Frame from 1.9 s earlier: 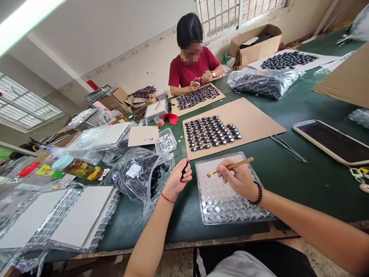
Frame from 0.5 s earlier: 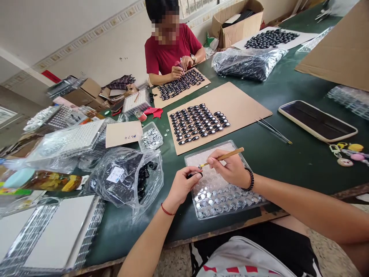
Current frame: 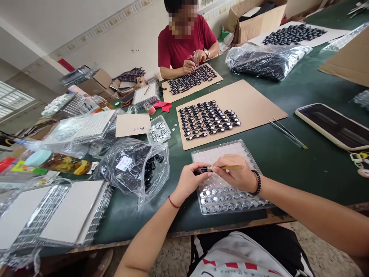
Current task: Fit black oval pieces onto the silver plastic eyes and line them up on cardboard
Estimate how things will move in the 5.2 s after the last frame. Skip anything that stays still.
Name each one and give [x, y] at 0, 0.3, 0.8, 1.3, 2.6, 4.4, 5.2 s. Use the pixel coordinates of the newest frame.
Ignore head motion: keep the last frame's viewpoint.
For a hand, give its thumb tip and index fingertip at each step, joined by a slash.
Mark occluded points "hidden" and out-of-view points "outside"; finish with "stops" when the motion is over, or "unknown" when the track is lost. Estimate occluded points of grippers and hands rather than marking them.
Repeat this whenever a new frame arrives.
wooden picker stick: [228, 168] [226, 168] [222, 171] [213, 154] [224, 125] [233, 149] [227, 180]
black oval piece: [202, 170] [202, 169] [201, 171] [203, 169] [210, 139] hidden hidden
black oval piece: hidden hidden hidden hidden [187, 173] [193, 167] [197, 166]
silver plastic eye: [208, 169] [207, 169] [205, 169] [205, 169] [210, 138] hidden hidden
left hand: [212, 175]/[211, 167] [212, 173]/[211, 166] [211, 172]/[210, 167] [211, 172]/[210, 167] [189, 160]/[193, 158] [197, 163]/[196, 164] [201, 161]/[199, 164]
right hand: [214, 169]/[215, 174] [213, 169]/[215, 173] [211, 174]/[213, 177] [210, 161]/[211, 166] [211, 138]/[212, 137] [230, 151]/[229, 157] [221, 184]/[220, 189]

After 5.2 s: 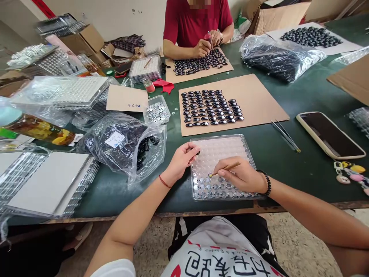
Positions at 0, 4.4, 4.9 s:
wooden picker stick: [226, 168] [246, 166] [236, 165]
black oval piece: [196, 152] [200, 164] [205, 160]
silver plastic eye: [210, 175] [212, 162] [213, 161]
left hand: [201, 148]/[197, 151] [213, 170]/[210, 165] [211, 166]/[212, 159]
right hand: [220, 172]/[217, 177] [233, 165]/[227, 168] [225, 168]/[221, 168]

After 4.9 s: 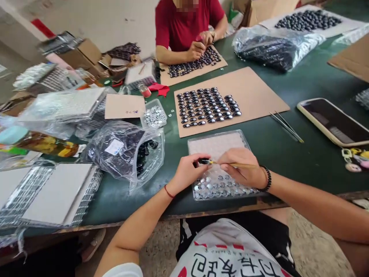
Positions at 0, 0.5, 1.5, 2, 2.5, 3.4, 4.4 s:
wooden picker stick: [234, 164] [234, 167] [239, 151] [245, 157] [238, 164] [227, 173] [225, 146]
left hand: [210, 167]/[211, 159] [213, 167]/[213, 160] [208, 162]/[208, 157] [181, 141]/[184, 138] [214, 167]/[212, 162] [211, 166]/[214, 161] [208, 167]/[213, 159]
right hand: [222, 168]/[219, 169] [221, 167]/[218, 168] [232, 151]/[225, 157] [235, 157]/[227, 161] [226, 166]/[221, 166] [216, 173]/[215, 174] [220, 155]/[228, 165]

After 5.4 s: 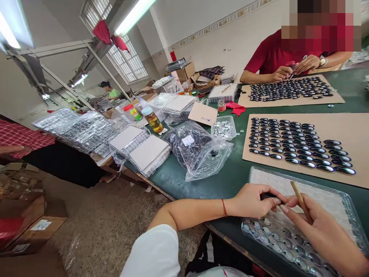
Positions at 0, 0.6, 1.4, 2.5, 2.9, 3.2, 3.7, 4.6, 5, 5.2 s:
wooden picker stick: [313, 190] [311, 188] [297, 189] [352, 116] [336, 119] outside [312, 205] [334, 213] [326, 218] [332, 211]
black oval piece: [272, 198] [275, 192] [275, 197] [318, 143] [327, 131] [332, 135] stops
black oval piece: hidden hidden hidden [255, 184] [255, 181] [260, 176] [262, 181] [267, 192] [263, 185] [261, 183]
silver plastic eye: [276, 199] [269, 192] [268, 198] hidden hidden [332, 135] stops
silver plastic eye: hidden hidden hidden hidden hidden hidden hidden [294, 194] [288, 191] [287, 186]
left hand: [281, 201]/[288, 200] [287, 203]/[288, 197] [284, 205]/[292, 194] [262, 180]/[264, 170] [261, 188]/[266, 174] [266, 178]/[268, 171] [270, 176]/[275, 178] [281, 199]/[282, 192] [278, 188]/[277, 196] [274, 184]/[270, 189]

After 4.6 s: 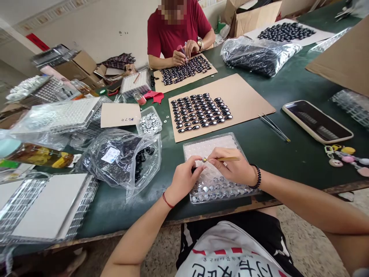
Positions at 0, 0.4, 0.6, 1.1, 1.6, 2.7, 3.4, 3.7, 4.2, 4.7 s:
wooden picker stick: [224, 159] [222, 166] [223, 159] [235, 154] [239, 152] [232, 157] [232, 159] [233, 161] [234, 160] [230, 161]
black oval piece: [195, 167] [189, 165] [187, 164] [189, 162] hidden [188, 163] [191, 165] stops
left hand: [203, 167]/[204, 160] [198, 161]/[200, 166] [194, 159]/[195, 164] [197, 160]/[199, 154] [159, 130]/[163, 136] [196, 160]/[200, 161] [203, 165]/[203, 164] stops
right hand: [211, 161]/[209, 164] [209, 165]/[207, 167] [211, 160]/[208, 162] [221, 156]/[214, 155] [224, 154]/[218, 153] [223, 160]/[216, 155] [219, 162]/[213, 161] stops

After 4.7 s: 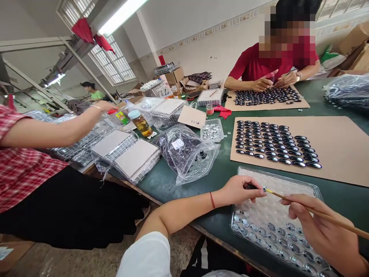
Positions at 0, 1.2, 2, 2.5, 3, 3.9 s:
wooden picker stick: [317, 212] [315, 214] hidden hidden [293, 189] [359, 155]
black oval piece: [251, 186] [258, 188] [255, 193] [261, 197] [263, 195] [321, 152]
silver plastic eye: [265, 189] [267, 190] [259, 194] [264, 197] [284, 181] [321, 152]
left hand: [271, 197]/[265, 193] [270, 199]/[268, 191] [268, 202]/[269, 195] [272, 208]/[275, 197] [267, 200]/[272, 194] [240, 169]/[239, 159]

